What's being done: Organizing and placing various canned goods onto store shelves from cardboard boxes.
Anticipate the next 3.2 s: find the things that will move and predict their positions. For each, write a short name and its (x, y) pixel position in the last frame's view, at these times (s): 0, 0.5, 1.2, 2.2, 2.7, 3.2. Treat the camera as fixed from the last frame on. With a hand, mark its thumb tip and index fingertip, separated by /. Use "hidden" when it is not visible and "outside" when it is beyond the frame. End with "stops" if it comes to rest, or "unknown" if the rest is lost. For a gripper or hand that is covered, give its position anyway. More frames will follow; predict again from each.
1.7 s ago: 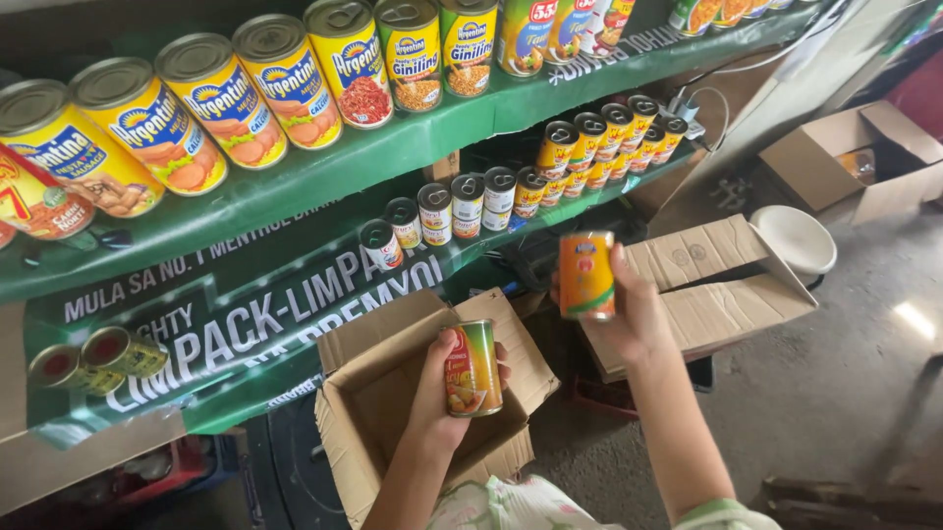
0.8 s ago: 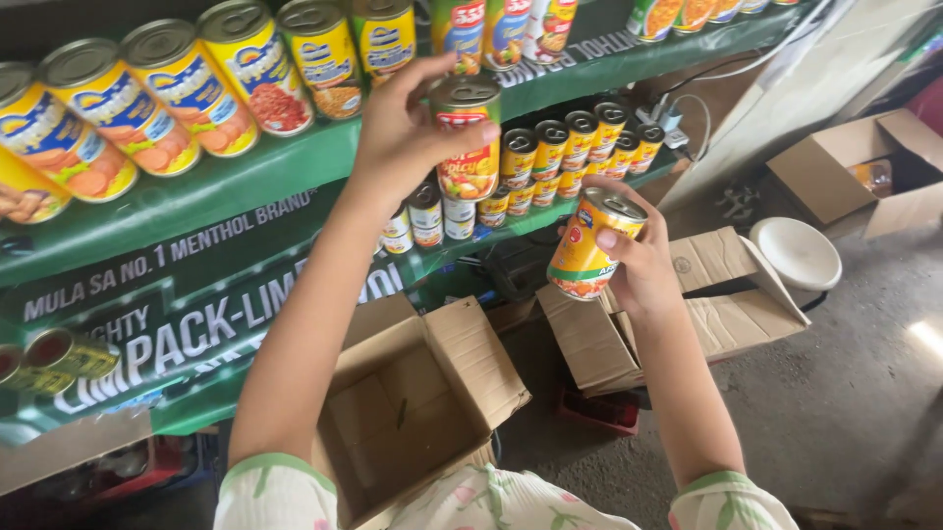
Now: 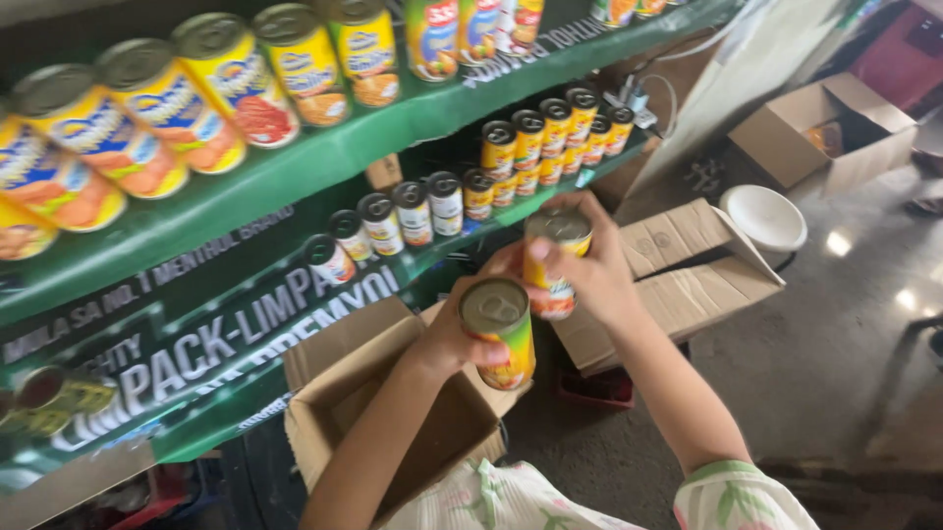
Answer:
555 Hot and Spicy can: (498, 333) (442, 345) (526, 274) (580, 279) (492, 123) (420, 24)
small orange-yellow can: (554, 262) (515, 247) (599, 114) (641, 81) hidden hidden
blue-label 555 Tausi can: (479, 26) (479, 26) (479, 26) (479, 26) (479, 26) (487, 47)
white 555 tuna can: (520, 22) (520, 22) (520, 22) (520, 22) (520, 22) outside
left hand: (494, 352)/(540, 294) (452, 355)/(451, 270) (540, 272)/(542, 241) (600, 281)/(614, 248) (544, 118)/(506, 85) outside
right hand: (535, 251)/(543, 213) (523, 252)/(520, 210) (594, 126)/(604, 87) (699, 273)/(719, 228) unknown

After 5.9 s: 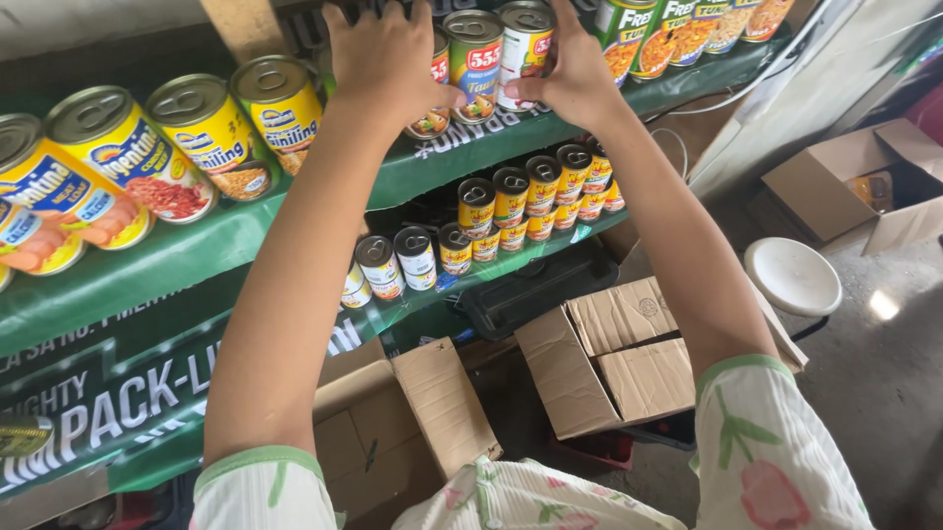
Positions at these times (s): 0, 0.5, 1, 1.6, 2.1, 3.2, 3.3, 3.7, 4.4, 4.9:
555 Hot and Spicy can: hidden (344, 76) (344, 76) (373, 113) (380, 105) hidden hidden hidden hidden hidden
blue-label 555 Tausi can: (429, 91) (432, 110) (429, 106) (431, 73) (433, 79) hidden hidden hidden hidden hidden
empty open cardboard box: (380, 439) (380, 439) (380, 439) (380, 439) (380, 439) (380, 439) (368, 472) (345, 503) outside outside
left hand: (458, 111)/(417, 9) (490, 66)/outside (484, 88)/outside (422, 128)/outside (391, 126)/(365, 33) outside outside outside outside outside
right hand: (510, 93)/outside (503, 91)/outside (510, 95)/(537, 43) (510, 90)/(533, 36) (515, 97)/(527, 40) outside outside outside outside outside

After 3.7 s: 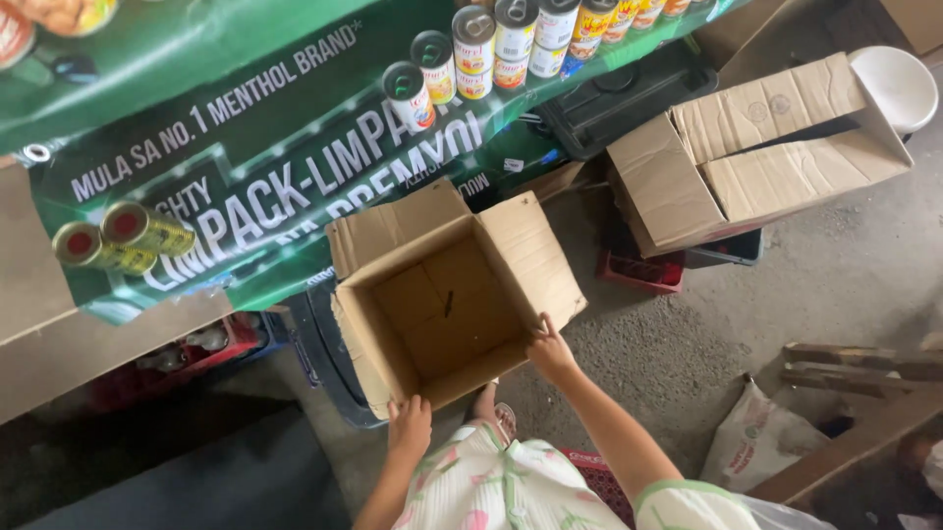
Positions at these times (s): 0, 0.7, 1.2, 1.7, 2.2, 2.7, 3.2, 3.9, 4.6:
empty open cardboard box: (446, 306) (504, 360) (529, 401) (546, 468) (517, 470) outside outside outside outside
left hand: (424, 419)/(426, 405) (436, 427)/(431, 404) (433, 409)/(444, 411) (476, 447)/(484, 453) (451, 442)/(465, 452) (484, 510)/(492, 527) outside outside outside
right hand: (540, 357)/(542, 354) (559, 485)/(549, 468) (501, 524)/(502, 507) outside outside outside outside outside outside

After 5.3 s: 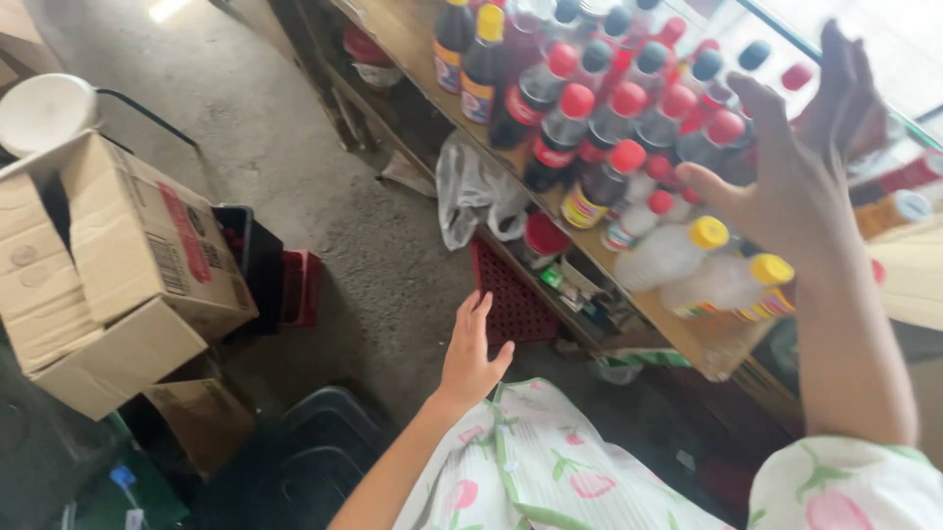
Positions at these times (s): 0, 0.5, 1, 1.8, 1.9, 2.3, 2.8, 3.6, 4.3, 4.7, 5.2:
yellow Argentina meat loaf can: hidden hidden (548, 124) (559, 84) (560, 77) (568, 46) outside (418, 78) (215, 385) outside outside
left hand: (512, 347)/(492, 298) (455, 305)/(453, 273) (442, 163)/(446, 141) (442, 121)/(444, 98) (445, 122)/(448, 98) (462, 121)/(466, 96) (475, 90)/(483, 63) (421, 100)/(436, 59) (175, 428)/(244, 331) outside outside
right hand: (684, 182)/(730, 101) (538, 1)/outside (540, 99)/(508, 53) (547, 79)/(572, 57) (556, 91)/(583, 82) (557, 99)/(579, 93) (575, 28)/outside (405, 54)/(413, 16) (140, 392)/(146, 383) outside outside

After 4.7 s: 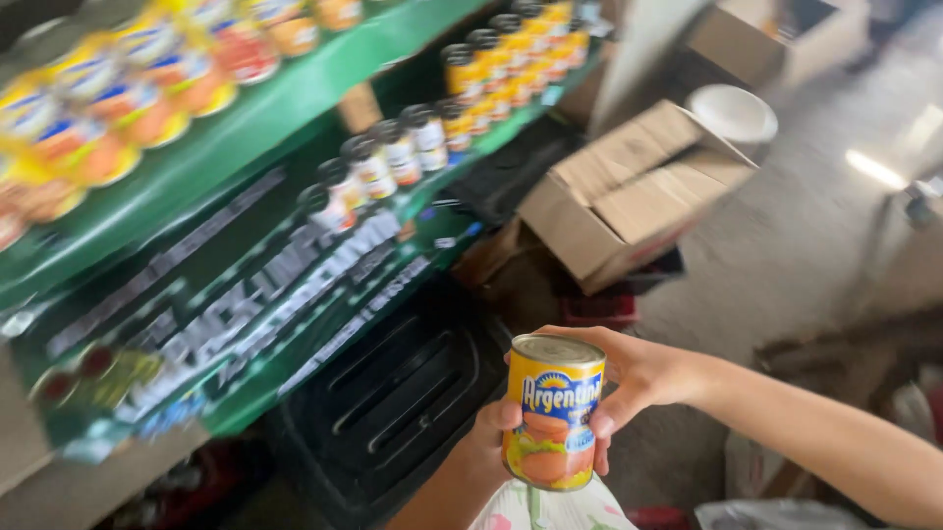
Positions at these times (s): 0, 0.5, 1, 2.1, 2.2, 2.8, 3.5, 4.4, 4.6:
yellow Argentina meat loaf can: (554, 412) (399, 314) (295, 345) (251, 368) (249, 375) (244, 393) (243, 392) (258, 396) (253, 389)
left hand: (510, 408)/(590, 392) (374, 344)/(379, 336) (308, 361)/(268, 362) outside outside outside outside outside (2, 171)/outside
right hand: (599, 428)/(515, 364) (399, 309)/(378, 301) (290, 327)/(278, 329) (241, 408)/(231, 350) (243, 416)/(232, 362) (232, 431)/(227, 379) (232, 434)/(226, 378) (247, 434)/(237, 383) (245, 428)/(237, 374)

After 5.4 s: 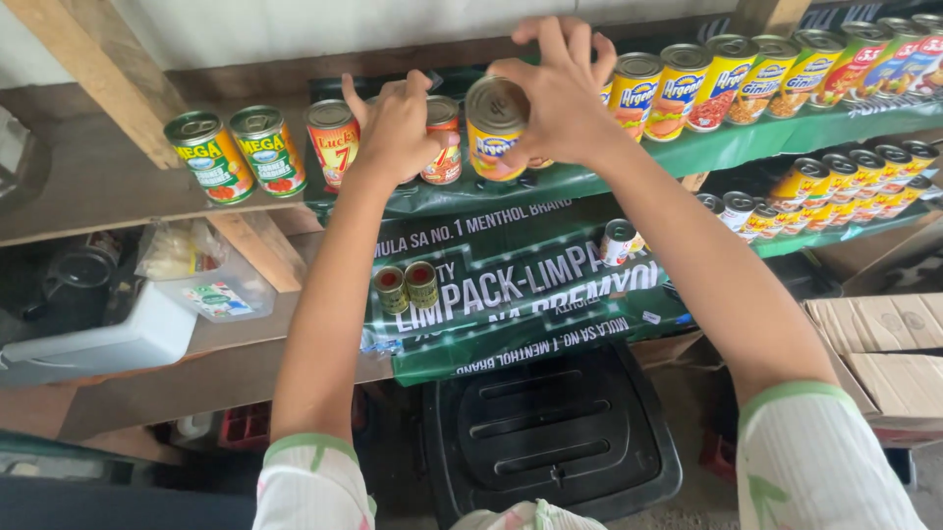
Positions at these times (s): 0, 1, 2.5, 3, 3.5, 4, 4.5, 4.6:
yellow Argentina meat loaf can: (498, 130) (479, 134) (475, 127) hidden hidden hidden hidden hidden
red Lucky 7 can: (439, 141) (430, 143) (433, 159) hidden hidden hidden hidden hidden
left hand: (456, 141)/(425, 89) (438, 143)/(413, 95) (635, 420)/(636, 375) outside outside outside outside outside
right hand: (515, 171)/(499, 86) (491, 164)/(473, 84) (673, 504)/(671, 490) outside outside outside unknown

